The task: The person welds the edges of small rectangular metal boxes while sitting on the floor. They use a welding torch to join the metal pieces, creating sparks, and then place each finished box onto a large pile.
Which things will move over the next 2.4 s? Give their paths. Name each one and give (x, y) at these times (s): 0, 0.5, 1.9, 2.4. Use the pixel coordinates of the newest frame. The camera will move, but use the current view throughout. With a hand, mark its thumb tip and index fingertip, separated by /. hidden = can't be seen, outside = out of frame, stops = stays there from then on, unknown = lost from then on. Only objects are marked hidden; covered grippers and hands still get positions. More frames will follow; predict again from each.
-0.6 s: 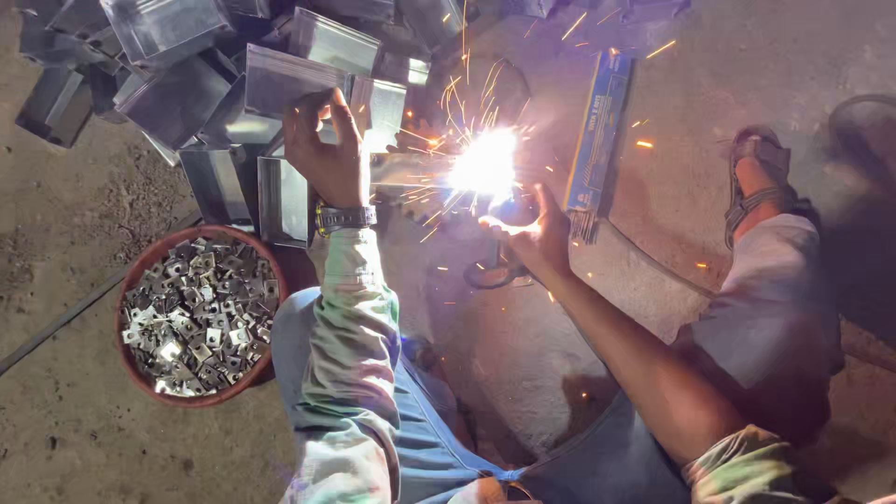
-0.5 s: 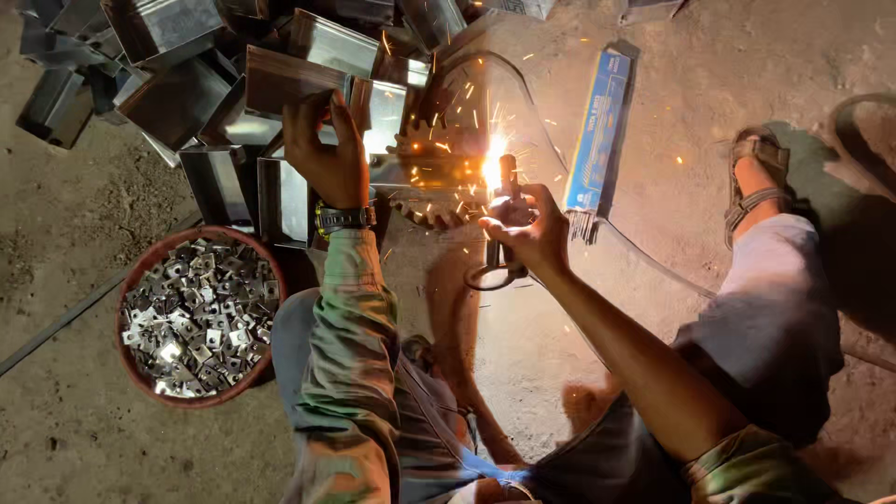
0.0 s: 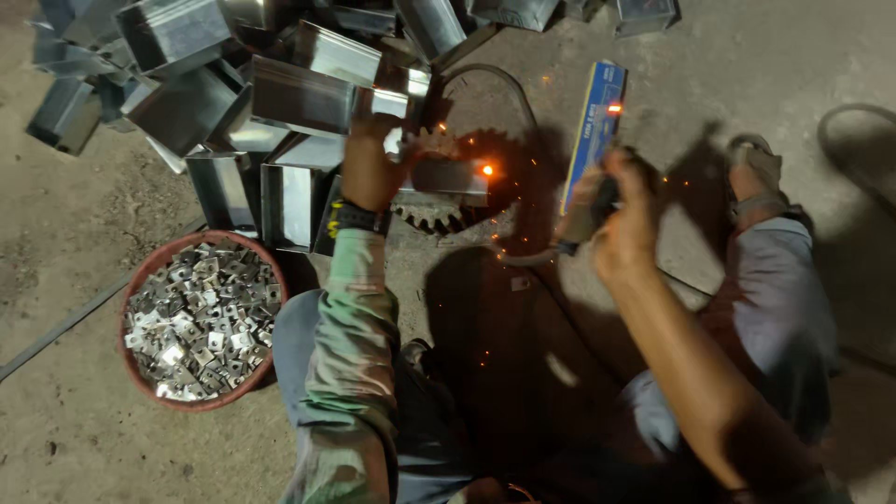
welding torch (electrode holder): (591, 203) (680, 174) (579, 239) (534, 303)
small rectangular metal box: (442, 178) (463, 210) (315, 109) (315, 109)
left hand: (421, 149)/(405, 130) (430, 213)/(434, 203) (323, 344)/(315, 340) (267, 392)/(260, 385)
right hand: (617, 161)/(612, 169) (744, 127)/(692, 136) (564, 214)/(567, 216) (511, 298)/(520, 266)

